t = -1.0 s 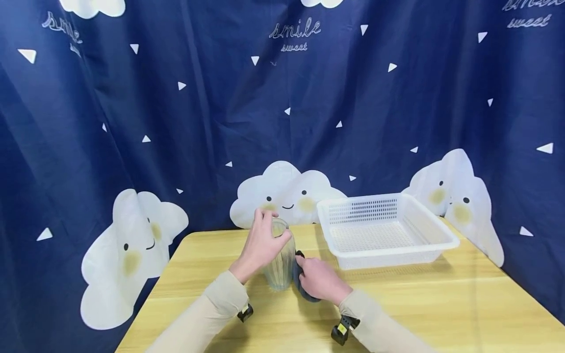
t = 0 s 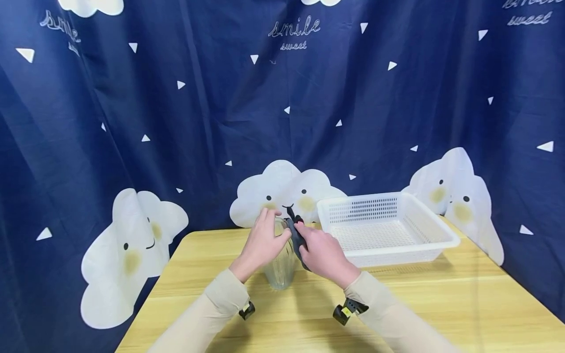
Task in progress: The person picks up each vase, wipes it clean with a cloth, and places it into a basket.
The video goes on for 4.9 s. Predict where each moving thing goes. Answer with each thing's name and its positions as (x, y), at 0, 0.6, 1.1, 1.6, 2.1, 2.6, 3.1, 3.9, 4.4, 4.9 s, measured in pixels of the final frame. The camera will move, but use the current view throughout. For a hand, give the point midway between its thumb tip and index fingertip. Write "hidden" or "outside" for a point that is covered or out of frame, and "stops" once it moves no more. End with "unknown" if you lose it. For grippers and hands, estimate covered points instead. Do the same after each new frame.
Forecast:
dark gray cloth: (298, 241) (303, 276) (302, 250) (301, 253) (303, 276) (301, 250) (298, 242) (302, 276) (299, 238) (303, 263)
right hand: (297, 235) (296, 263) (300, 240) (297, 244) (297, 263) (300, 239) (298, 235) (296, 260) (297, 229) (298, 249)

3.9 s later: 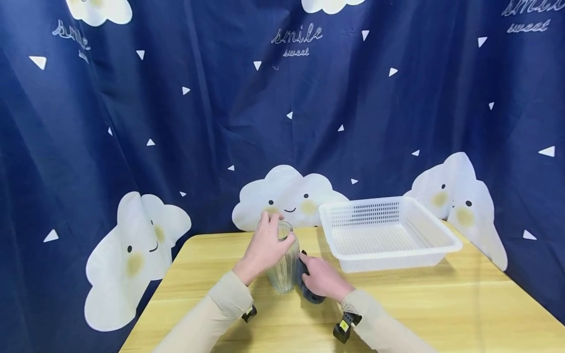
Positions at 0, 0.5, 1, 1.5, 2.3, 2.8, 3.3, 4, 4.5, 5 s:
dark gray cloth: (304, 279) (301, 241) (305, 266) (307, 273) (305, 265) (305, 274) (301, 240) (303, 281) (304, 252) (301, 248)
right hand: (298, 264) (299, 232) (300, 252) (301, 258) (300, 251) (299, 258) (299, 232) (299, 267) (302, 240) (299, 240)

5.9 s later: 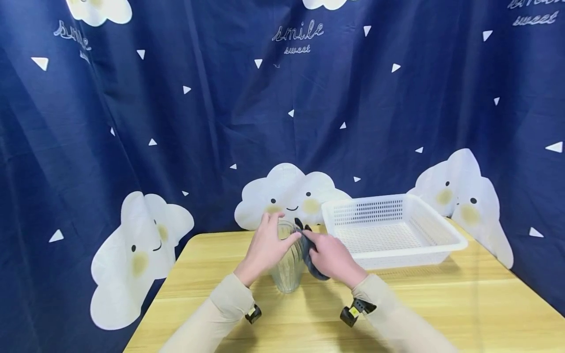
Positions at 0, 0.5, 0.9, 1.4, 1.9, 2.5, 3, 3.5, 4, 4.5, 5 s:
dark gray cloth: (307, 251) (303, 246) (307, 275) (309, 265) (305, 244) (309, 279) (306, 241) (307, 268) (309, 272) (306, 240) (309, 272)
right hand: (304, 239) (301, 235) (302, 260) (304, 250) (302, 234) (304, 265) (303, 231) (302, 254) (303, 256) (302, 230) (304, 255)

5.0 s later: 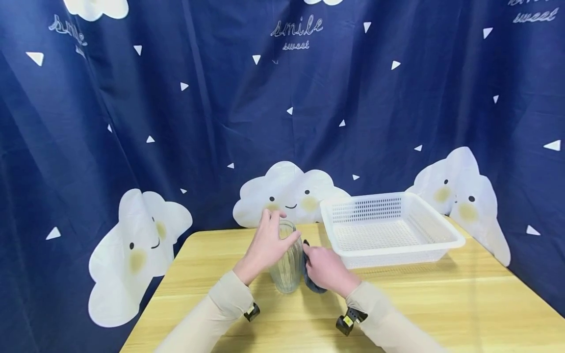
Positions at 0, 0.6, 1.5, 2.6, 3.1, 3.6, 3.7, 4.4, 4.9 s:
dark gray cloth: (306, 270) (308, 271) (305, 260) (303, 243) (306, 280) (306, 253) (304, 245) (306, 277) (308, 272)
right hand: (302, 253) (302, 257) (300, 247) (301, 234) (301, 266) (302, 242) (300, 234) (301, 261) (303, 256)

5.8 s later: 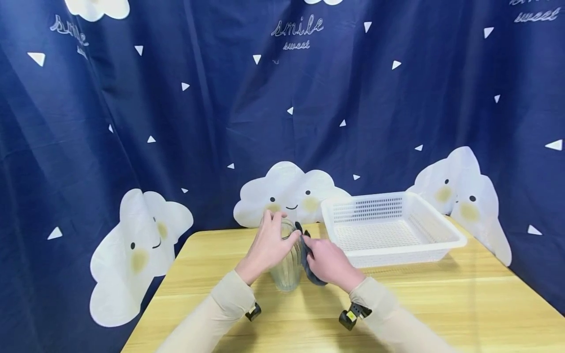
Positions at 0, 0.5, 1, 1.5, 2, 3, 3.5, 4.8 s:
dark gray cloth: (306, 258) (310, 278) (305, 238) (307, 273) (308, 271) (305, 275) (305, 262) (307, 274)
right hand: (303, 246) (304, 262) (302, 228) (302, 257) (303, 255) (300, 263) (302, 249) (301, 260)

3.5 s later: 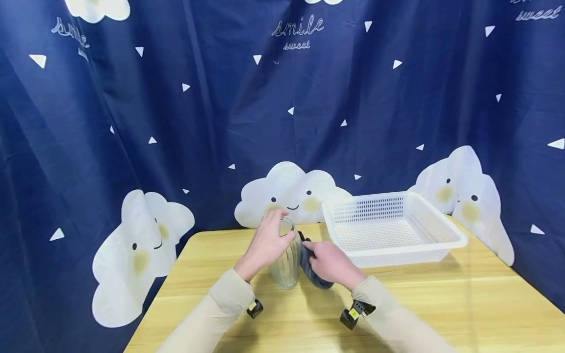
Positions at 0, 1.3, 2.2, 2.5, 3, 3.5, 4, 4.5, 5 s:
dark gray cloth: (307, 263) (309, 275) (305, 257) (308, 279) (308, 259) (304, 246) (307, 281) (309, 262) (304, 242)
right hand: (304, 250) (303, 260) (302, 244) (303, 265) (303, 244) (302, 236) (302, 265) (305, 248) (303, 232)

